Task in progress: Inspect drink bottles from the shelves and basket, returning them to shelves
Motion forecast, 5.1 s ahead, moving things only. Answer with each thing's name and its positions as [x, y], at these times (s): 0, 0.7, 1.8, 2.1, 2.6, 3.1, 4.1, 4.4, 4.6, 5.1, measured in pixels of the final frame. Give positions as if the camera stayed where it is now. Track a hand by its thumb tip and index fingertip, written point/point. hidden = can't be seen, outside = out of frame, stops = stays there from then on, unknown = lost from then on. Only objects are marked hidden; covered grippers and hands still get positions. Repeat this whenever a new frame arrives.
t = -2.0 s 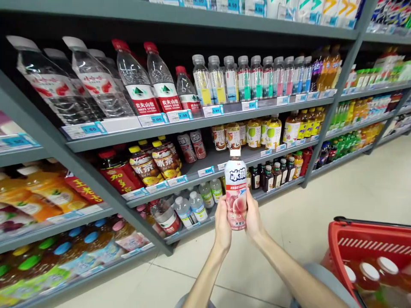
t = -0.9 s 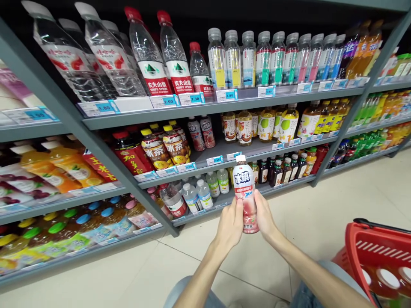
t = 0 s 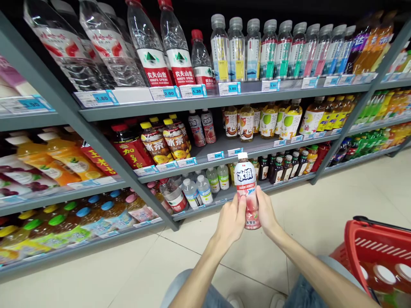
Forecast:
left hand: [243, 196]/[247, 201] [243, 197]/[247, 202] [242, 197]/[245, 203] [241, 196]/[241, 207] [244, 195]/[243, 191] [238, 196]/[240, 195] stops
right hand: [257, 185]/[246, 195] [256, 186]/[246, 195] [256, 187]/[245, 195] [257, 187]/[246, 192] [250, 191]/[253, 191] [257, 188]/[255, 193] stops

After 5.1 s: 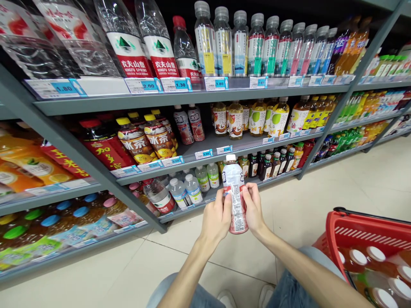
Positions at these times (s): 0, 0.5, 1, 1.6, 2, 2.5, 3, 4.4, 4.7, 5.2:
pink peach drink bottle with white cap: [234, 195] [234, 195] [235, 196] [232, 196] [231, 195] [216, 195] [216, 201] [222, 201] stops
left hand: [228, 195]/[229, 191] [228, 195]/[229, 192] [229, 195]/[229, 192] [239, 200]/[230, 194] [237, 198]/[235, 193] [209, 184]/[221, 187] [202, 187]/[224, 193] [205, 188]/[229, 190] [206, 188]/[229, 189] [208, 188]/[231, 191]
right hand: [245, 187]/[244, 192] [245, 187]/[244, 191] [245, 187]/[245, 191] [240, 188]/[244, 190] [237, 189]/[244, 191] [221, 216]/[221, 197] [211, 233]/[226, 195] [217, 218]/[226, 196] stops

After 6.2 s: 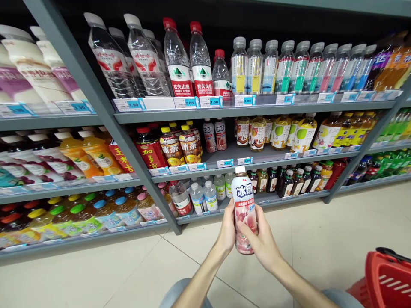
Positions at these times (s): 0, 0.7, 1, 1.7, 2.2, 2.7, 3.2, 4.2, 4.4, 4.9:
pink peach drink bottle with white cap: [244, 212] [247, 214] [248, 213] [249, 211] [249, 212] [255, 207] [255, 206] [258, 218] [252, 226] [250, 228]
left hand: [235, 201]/[243, 202] [245, 202]/[240, 201] [238, 198]/[238, 202] [242, 200]/[240, 201] [244, 203]/[241, 202] [254, 226]/[247, 194] [257, 237]/[244, 192] [240, 199]/[241, 193] [242, 198]/[248, 197] [241, 201]/[246, 200]
right hand: [240, 220]/[246, 204] [248, 210]/[245, 200] [251, 208]/[243, 201] [255, 204]/[246, 204] [256, 208]/[249, 206] [261, 203]/[252, 203] [261, 203]/[255, 203] [264, 197]/[249, 205] [260, 201]/[247, 202] [251, 205]/[243, 206]

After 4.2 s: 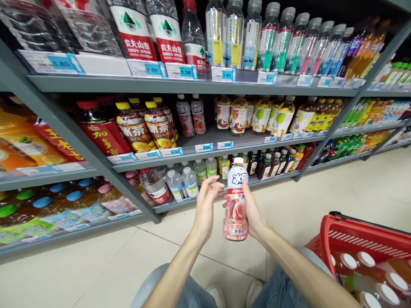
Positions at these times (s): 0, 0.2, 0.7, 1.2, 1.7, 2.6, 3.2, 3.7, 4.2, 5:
pink peach drink bottle with white cap: [236, 201] [230, 209] [228, 211] [228, 211] [228, 211] [231, 211] [229, 213] stops
left hand: [218, 184]/[219, 178] [220, 183]/[227, 182] [220, 186]/[225, 185] [221, 187]/[226, 186] [221, 187]/[227, 187] [219, 183]/[226, 186] [219, 183]/[224, 188] [219, 184]/[223, 187] [220, 185]/[220, 189] [222, 198]/[217, 190]
right hand: [242, 180]/[228, 190] [238, 185]/[225, 187] [230, 189]/[222, 191] [228, 189]/[223, 190] [227, 191]/[224, 191] [230, 189]/[224, 188] [227, 191]/[222, 190] [231, 189]/[227, 188] [234, 187]/[224, 197] [233, 190]/[227, 196]

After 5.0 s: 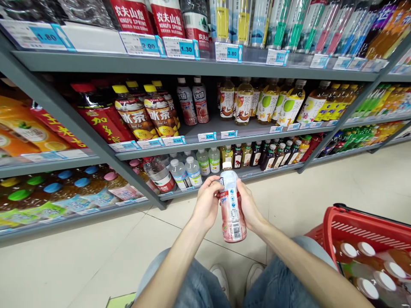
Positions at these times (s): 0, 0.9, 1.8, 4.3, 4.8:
pink peach drink bottle with white cap: [232, 204] [234, 210] [237, 218] [184, 113] [181, 108]
left hand: [226, 187]/[220, 179] [230, 175]/[226, 173] [231, 178]/[231, 175] unknown
right hand: [236, 179]/[231, 186] [237, 177]/[217, 198] [235, 179]/[213, 204] [181, 117]/[194, 109] [186, 115]/[195, 106]

